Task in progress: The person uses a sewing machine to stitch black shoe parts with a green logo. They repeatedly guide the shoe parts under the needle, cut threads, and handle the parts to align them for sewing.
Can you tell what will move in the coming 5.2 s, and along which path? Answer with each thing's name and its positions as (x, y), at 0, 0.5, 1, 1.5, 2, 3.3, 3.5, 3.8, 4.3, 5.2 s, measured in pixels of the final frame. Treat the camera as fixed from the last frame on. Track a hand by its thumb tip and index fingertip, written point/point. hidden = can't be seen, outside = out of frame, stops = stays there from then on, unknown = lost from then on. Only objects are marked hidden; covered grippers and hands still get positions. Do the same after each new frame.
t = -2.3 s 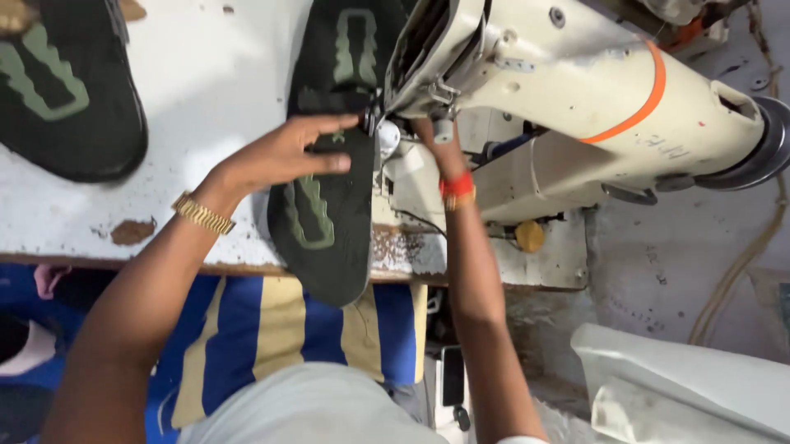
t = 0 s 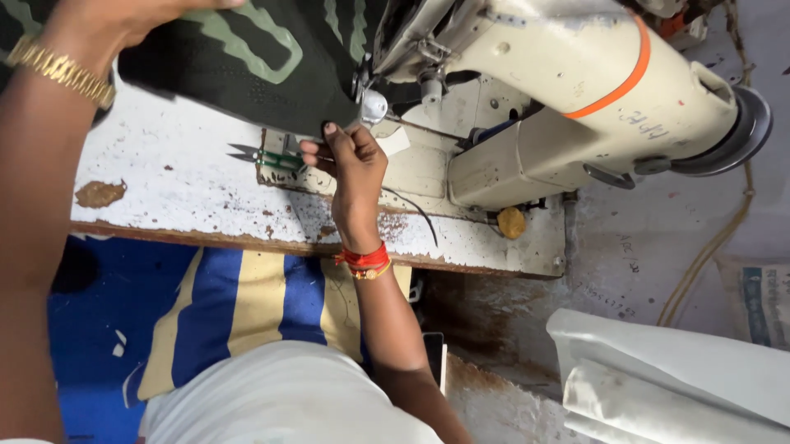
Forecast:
black shoe upper with green logo: (247, 62) (241, 121) (282, 139) (297, 72) (313, 37) stops
black shoe upper with green logo: (22, 31) (22, 31) (22, 31) (22, 31) (22, 31) outside outside outside (97, 214) (295, 216)
left hand: (216, 17)/outside (241, 139)/(237, 80) (296, 176)/(272, 107) (329, 116)/(295, 32) (326, 52)/outside (117, 124)/(56, 55) (112, 130)/(68, 63) (53, 88)/(46, 65) (220, 269)/(221, 249) (336, 170)/(343, 115)
right hand: (335, 121)/(332, 136) (343, 122)/(339, 137) (341, 197)/(336, 196) (349, 147)/(336, 147) (571, 191)/(612, 161) (378, 242)/(382, 210) (366, 245)/(366, 214) (343, 248)/(336, 221) (253, 179)/(232, 184) (353, 185)/(343, 198)

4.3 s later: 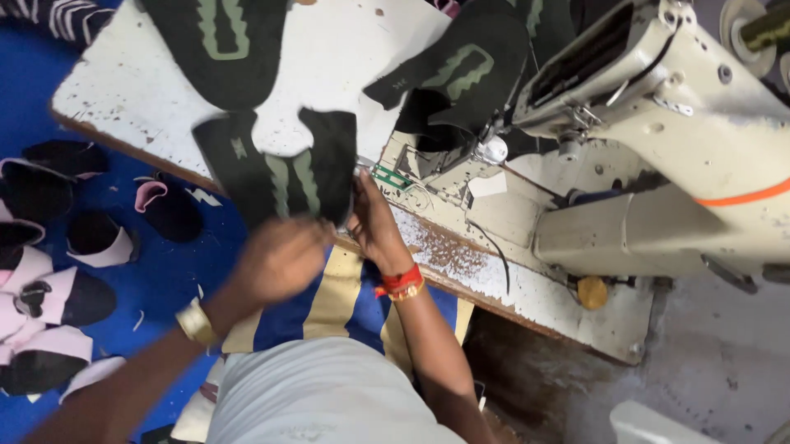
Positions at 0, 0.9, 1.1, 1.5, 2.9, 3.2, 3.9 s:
black shoe upper with green logo: (459, 72) (459, 72) (459, 72) (459, 72) (458, 48) (489, 42) (502, 46)
black shoe upper with green logo: (286, 175) (436, 223) (437, 215) (432, 204) (450, 166) (460, 168) (422, 166)
left hand: (315, 246)/(322, 229) (444, 188)/(463, 141) (442, 175)/(463, 129) (443, 171)/(469, 122) (461, 139)/(484, 104) (460, 143)/(480, 110) (415, 152)/(450, 107)
right hand: (357, 175)/(337, 174) (450, 205)/(436, 215) (448, 190)/(440, 207) (448, 181)/(441, 189) (482, 112)/(483, 92) (506, 112)/(510, 97) (416, 231)/(403, 234)

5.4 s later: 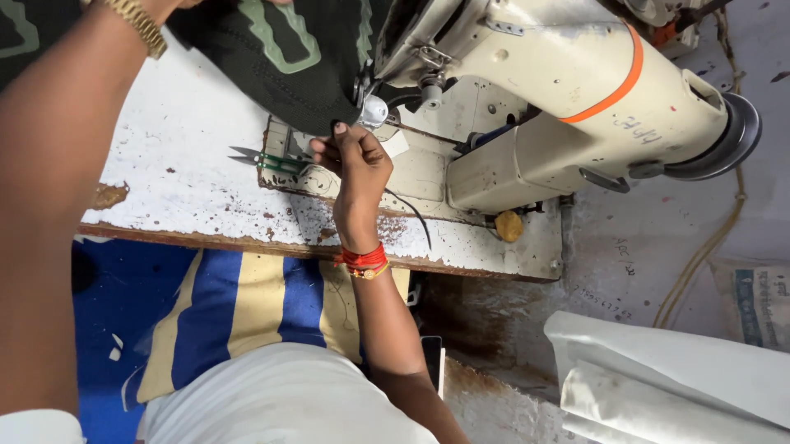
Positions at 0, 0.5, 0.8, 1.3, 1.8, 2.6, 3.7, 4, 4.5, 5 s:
black shoe upper with green logo: (281, 52) (247, 101) (253, 130) (291, 141) (302, 86) (324, 22) (323, 53) stops
black shoe upper with green logo: (25, 31) (25, 31) (25, 31) (25, 31) (25, 31) (25, 31) (25, 31) (1, 44) (90, 138) (268, 216)
right hand: (346, 126)/(336, 135) (347, 129)/(340, 129) (350, 135)/(348, 127) (345, 186)/(340, 175) (355, 148)/(346, 144) (572, 205)/(603, 172) (326, 236)/(325, 208) (327, 237)/(324, 211) (268, 220)/(255, 197) (303, 197)/(300, 200)

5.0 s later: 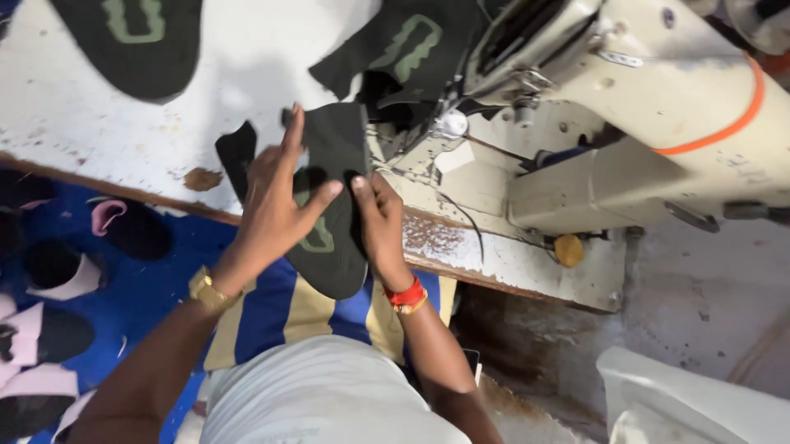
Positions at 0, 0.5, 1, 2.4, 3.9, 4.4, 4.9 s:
black shoe upper with green logo: (405, 49) (405, 49) (405, 49) (407, 19) hidden hidden hidden
black shoe upper with green logo: (318, 197) (351, 213) (346, 193) (360, 163) (345, 101) (358, 50) (313, 45)
left hand: (335, 184)/(298, 111) (391, 170)/(403, 119) (390, 150)/(402, 99) (404, 114)/(417, 90) (376, 73)/(402, 36) unknown
right hand: (351, 183)/(347, 186) (403, 188)/(394, 191) (402, 164)/(396, 172) (446, 86)/(448, 68) (390, 169)/(381, 175) (399, 128)/(391, 146) (398, 119)/(392, 123)

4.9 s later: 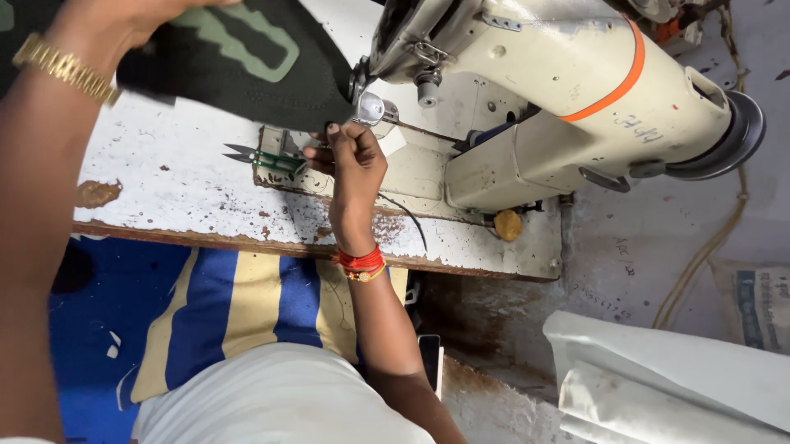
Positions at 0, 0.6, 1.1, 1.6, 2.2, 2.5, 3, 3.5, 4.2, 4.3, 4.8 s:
black shoe upper with green logo: (241, 59) (260, 152) (292, 138) (303, 85) (319, 40) (318, 29) (327, 50) (312, 70) stops
black shoe upper with green logo: (15, 22) (15, 22) (15, 22) (15, 22) (15, 22) (15, 22) (15, 22) outside (116, 231) (135, 242) (275, 269)
left hand: (232, 3)/outside (258, 171)/(248, 128) (317, 184)/(296, 114) (328, 123)/(301, 43) (336, 58)/(330, 2) (336, 54)/outside (354, 61)/(336, 7) (68, 100)/(20, 76) (244, 284)/(242, 256) (262, 282)/(251, 247) (323, 199)/(332, 146)
right hand: (338, 128)/(333, 132) (346, 144)/(342, 132) (343, 190)/(339, 177) (376, 160)/(370, 147) (569, 211)/(602, 177) (535, 209)/(574, 192) (393, 198)/(410, 172) (331, 234)/(331, 207) (273, 180)/(249, 179) (258, 178)/(247, 177) (337, 207)/(330, 222)

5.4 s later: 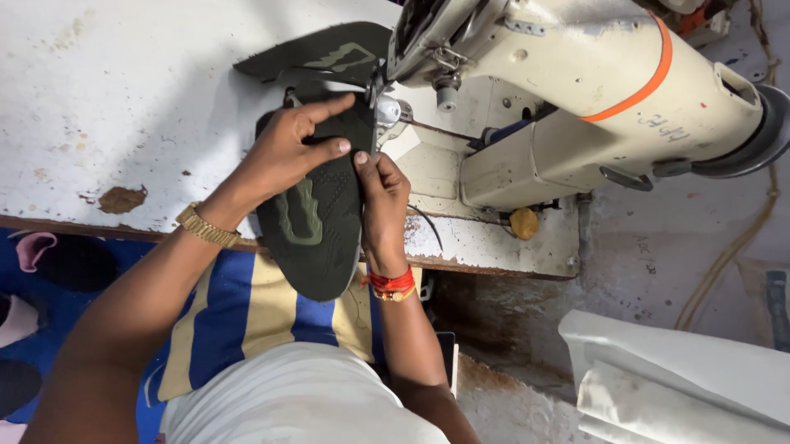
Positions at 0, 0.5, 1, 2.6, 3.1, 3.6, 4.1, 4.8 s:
black shoe upper with green logo: (327, 57) (327, 57) (331, 54) (358, 20) stops
black shoe upper with green logo: (314, 207) (310, 189) (325, 181) (290, 115) (297, 72) (264, 56) (246, 133) (289, 134)
left hand: (347, 150)/(352, 99) (356, 131)/(363, 88) (362, 128)/(368, 93) (313, 79)/(326, 53) unknown
right hand: (363, 158)/(360, 180) (369, 146)/(357, 152) (388, 87)/(385, 66) (344, 176)/(337, 156) (350, 141)/(335, 140) (347, 127)/(338, 137) (353, 128)/(346, 143) (351, 174)/(342, 171)

